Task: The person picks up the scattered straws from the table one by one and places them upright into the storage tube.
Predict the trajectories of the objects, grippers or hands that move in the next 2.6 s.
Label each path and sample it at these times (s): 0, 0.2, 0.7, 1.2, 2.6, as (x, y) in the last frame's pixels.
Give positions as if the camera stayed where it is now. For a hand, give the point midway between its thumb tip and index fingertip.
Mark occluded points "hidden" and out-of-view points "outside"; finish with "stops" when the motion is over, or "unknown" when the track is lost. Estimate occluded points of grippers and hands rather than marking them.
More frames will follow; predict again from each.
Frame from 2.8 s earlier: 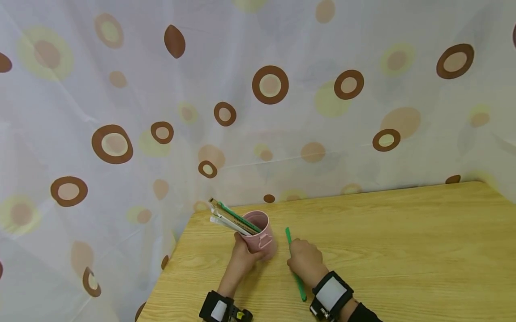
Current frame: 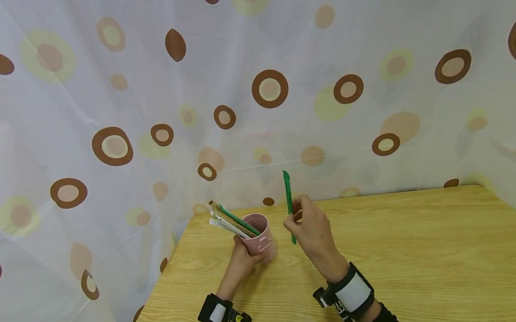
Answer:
green wrapped straw: (289, 207) (290, 207) (280, 208) (257, 211) (241, 222)
right hand: (296, 211) (296, 210) (286, 210) (263, 207) (259, 220)

